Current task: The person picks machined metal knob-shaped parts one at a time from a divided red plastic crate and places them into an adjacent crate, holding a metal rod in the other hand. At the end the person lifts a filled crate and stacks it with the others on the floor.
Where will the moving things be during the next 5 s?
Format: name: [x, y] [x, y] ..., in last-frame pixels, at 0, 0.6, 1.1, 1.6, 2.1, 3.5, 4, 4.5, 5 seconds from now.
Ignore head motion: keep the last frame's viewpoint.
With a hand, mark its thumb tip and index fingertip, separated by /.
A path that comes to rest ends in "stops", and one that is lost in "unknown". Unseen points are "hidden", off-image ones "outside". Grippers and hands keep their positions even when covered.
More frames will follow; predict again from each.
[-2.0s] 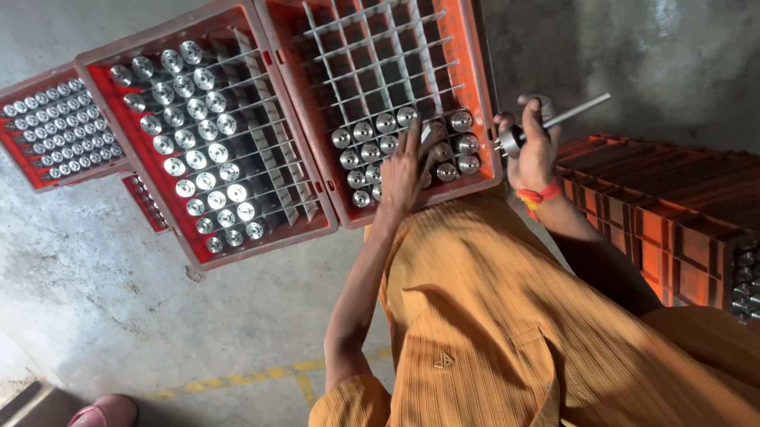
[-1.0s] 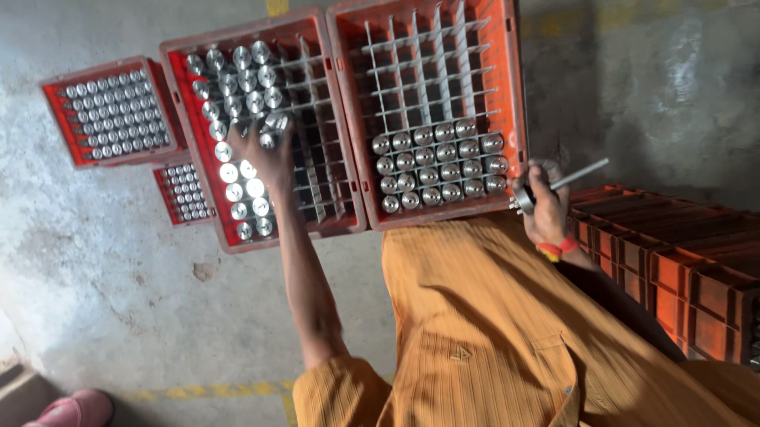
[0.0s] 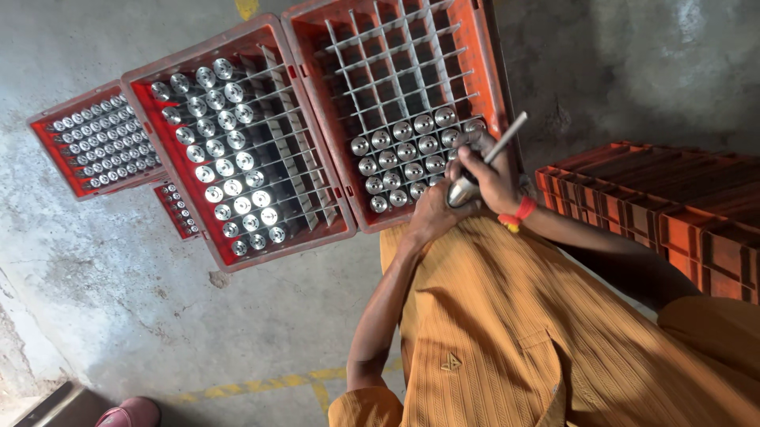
metal rod tool with pronged round head: [487, 159] [559, 138] [563, 156] [556, 170] [482, 149] [548, 168] [557, 181] [480, 166] [491, 177]
machined metal knob: [458, 195] [470, 106] [464, 105] stops
machined metal knob: [243, 113] [243, 113] [245, 108] [234, 150] [440, 190] [348, 123] stops
machined metal knob: [234, 91] [234, 91] [234, 91] [234, 91] [234, 91] [229, 89] [235, 157] [437, 210] [454, 213]
left hand: [478, 207]/[464, 189] [449, 142]/[467, 117] [265, 116]/[230, 100] [267, 144]/[263, 139] [453, 193]/[442, 181] [248, 92]/[211, 71] [263, 151]/[220, 140] [460, 215]/[448, 201] [475, 228]/[466, 209]
right hand: [460, 152]/[457, 149] [540, 121]/[540, 117] [543, 140]/[543, 135] [535, 157]/[532, 150] [455, 135]/[455, 132] [528, 153]/[526, 147] [534, 168]/[532, 161] [453, 156]/[451, 154] [463, 167]/[459, 164]

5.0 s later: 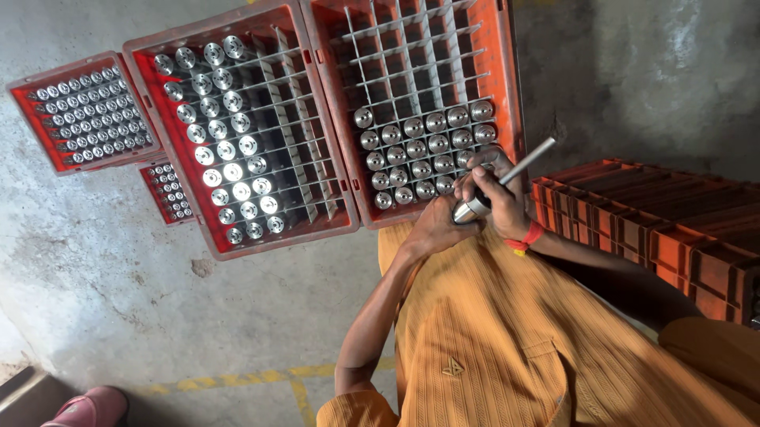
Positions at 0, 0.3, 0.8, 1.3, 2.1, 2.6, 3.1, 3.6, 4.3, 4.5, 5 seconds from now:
metal rod tool with pronged round head: [503, 180] [565, 148] [555, 175] [559, 182] [516, 166] [523, 186] [588, 148] [554, 174] [550, 176] [541, 176] [548, 162]
machined metal knob: [464, 213] [414, 150] [384, 108] stops
machined metal knob: [233, 46] [233, 46] [233, 46] [233, 44] [456, 212] [474, 207] [411, 109] [405, 103] stops
machined metal knob: [275, 223] [275, 223] [275, 223] [275, 223] [275, 223] [275, 223] [275, 223] [275, 223] [254, 234] [238, 234] [413, 233]
left hand: [481, 231]/[472, 212] [425, 169]/[406, 139] [332, 113]/[341, 112] [254, 35]/[221, 28] [474, 215]/[458, 202] [488, 218]/[472, 198] [426, 140]/[407, 109] [373, 179]/[374, 167] [274, 238]/[258, 242] [272, 217]/[253, 208] [439, 256]/[416, 215]
right hand: [476, 168]/[472, 165] [547, 126]/[546, 122] [535, 160]/[533, 153] [539, 167]/[539, 162] [488, 156]/[486, 151] [501, 166]/[498, 162] [568, 127]/[569, 122] [533, 163]/[530, 157] [528, 164]/[525, 160] [519, 165]/[517, 160] [523, 148]/[521, 143]

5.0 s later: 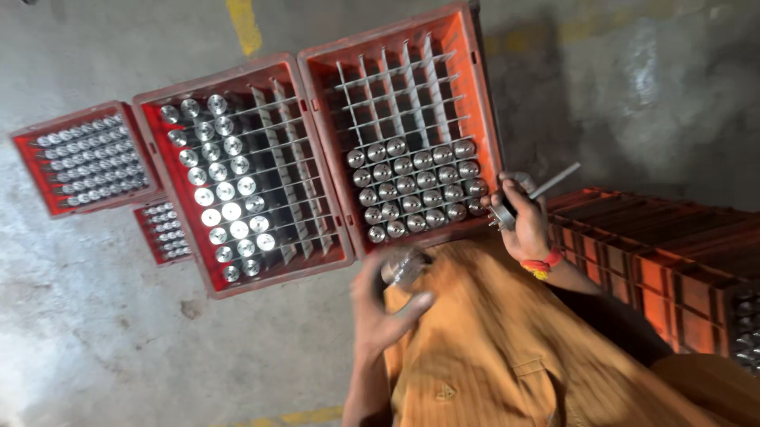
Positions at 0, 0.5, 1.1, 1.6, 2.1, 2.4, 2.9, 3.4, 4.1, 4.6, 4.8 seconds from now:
metal rod tool with pronged round head: [531, 196] [502, 193] [506, 196] [500, 205] [553, 175] [534, 181] [525, 185] [515, 194] [485, 200] [545, 169] [533, 181]
machined metal knob: [407, 268] [447, 231] [455, 231] [458, 229] [417, 143] stops
machined metal knob: [265, 242] [265, 242] [265, 242] [265, 242] [265, 242] [265, 242] [265, 242] [261, 264] [456, 229] [435, 136] [436, 134]
left hand: [433, 289]/[410, 250] [462, 241]/[448, 223] [469, 243]/[461, 216] [471, 241]/[462, 224] [407, 167]/[406, 131] [409, 169]/[417, 138] [275, 230]/[240, 221] [281, 265]/[246, 243] [470, 244]/[458, 235] [412, 164]/[438, 125] [406, 185]/[404, 166]
right hand: [507, 184]/[505, 179] [479, 180]/[477, 174] [483, 181]/[481, 178] [473, 192]/[469, 189] [535, 158]/[534, 155] [515, 169]/[512, 166] [505, 175]/[502, 170] [492, 187]/[491, 183] [458, 192]/[456, 191] [529, 153]/[529, 150] [513, 168]/[514, 163]

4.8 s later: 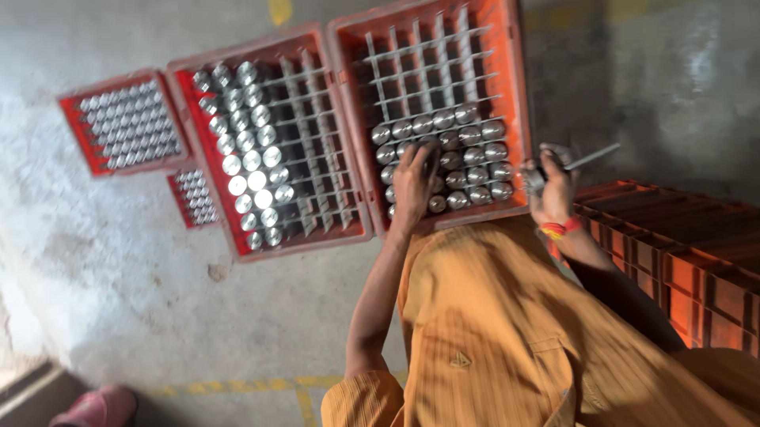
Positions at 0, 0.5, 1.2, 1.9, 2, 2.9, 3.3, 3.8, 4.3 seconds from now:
metal rod tool with pronged round head: [565, 168] [554, 171] [513, 163] [585, 154] [575, 160] [558, 182] [525, 177] [523, 173] [516, 179]
machined metal knob: [284, 193] [285, 193] [464, 199] [487, 121] [487, 116] [492, 110] stops
machined metal knob: [279, 176] [279, 176] [279, 176] [279, 176] [279, 176] [271, 189] [410, 186] [472, 201] [481, 204]
left hand: [430, 165]/[430, 145] [297, 190]/[274, 187] [466, 205]/[459, 190] [469, 148]/[476, 112] [469, 141]/[492, 111] [289, 187]/[268, 179] [417, 187]/[415, 175] [470, 208]/[469, 191] [493, 217]/[481, 195]
right hand: [544, 153]/[546, 149] [533, 159]/[533, 155] [490, 150]/[489, 148] [566, 135]/[567, 132] [557, 142]/[558, 138] [536, 170]/[535, 166] [501, 166]/[500, 161] [503, 156]/[504, 153] [491, 165]/[490, 162]

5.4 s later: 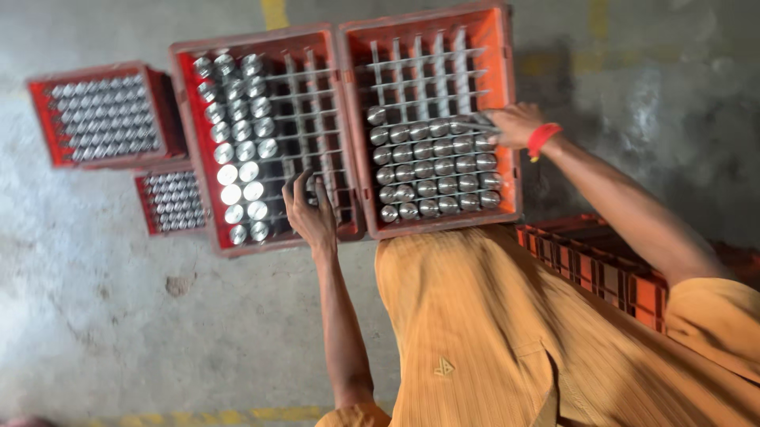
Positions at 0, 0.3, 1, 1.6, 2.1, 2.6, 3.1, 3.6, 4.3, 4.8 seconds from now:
metal rod tool with pronged round head: [484, 123] [509, 89] [556, 204] [495, 193] [566, 186] [560, 203] [536, 211] [502, 190] [563, 182] [566, 206]
machined metal knob: [267, 148] [267, 148] [338, 187] [460, 218] [396, 116] stops
machined metal knob: [264, 127] [264, 127] [264, 127] [264, 127] [264, 127] [264, 127] [275, 180] [461, 214] [418, 116] [416, 113]
left hand: [316, 178]/[306, 172] [283, 161]/[260, 152] [369, 184]/[367, 192] [473, 234]/[462, 217] [388, 138]/[390, 108] [275, 133]/[255, 125] [299, 182]/[281, 169] [472, 231]/[461, 216] [390, 148]/[408, 104] [282, 131]/[276, 105]
right hand: [491, 140]/[482, 115] [497, 92]/[494, 73] [540, 188]/[537, 184] [472, 180]/[465, 179] [558, 166]/[555, 164] [545, 186]/[543, 181] [518, 198]/[516, 194] [487, 171]/[484, 169] [554, 163]/[551, 160] [554, 190]/[553, 189]

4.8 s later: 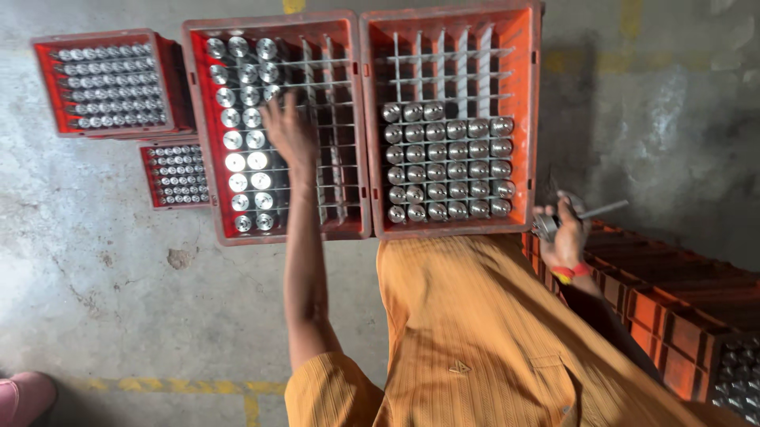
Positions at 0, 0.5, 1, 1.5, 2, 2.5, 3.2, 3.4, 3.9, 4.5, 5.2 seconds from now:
metal rod tool with pronged round head: [576, 217] [572, 237] [513, 201] [555, 193] [534, 206] [540, 218] [505, 195] [505, 199] [574, 195] [553, 223] [563, 243]
machined metal knob: [273, 95] [261, 143] [470, 223] [457, 193] [455, 110] stops
machined metal knob: [268, 72] [268, 72] [268, 72] [268, 72] [268, 72] [267, 76] [439, 211] [459, 227] [450, 179] [472, 115] [472, 115]
left hand: [293, 117]/[289, 90] [283, 153]/[261, 139] [483, 240]/[471, 216] [468, 201]/[451, 179] [424, 131]/[436, 117] [286, 70]/[255, 58] [453, 220]/[448, 207] [470, 241]/[461, 228] [465, 190]/[449, 159] [350, 111]/[363, 91] [270, 59]/[246, 54]
right hand: [566, 200]/[565, 199] [558, 217]/[555, 213] [499, 179]/[495, 179] [542, 175]/[539, 169] [520, 190]/[516, 185] [526, 203]/[522, 198] [487, 178]/[483, 177] [490, 177]/[485, 177] [566, 168]/[563, 166] [542, 204]/[539, 200] [551, 226]/[549, 221]

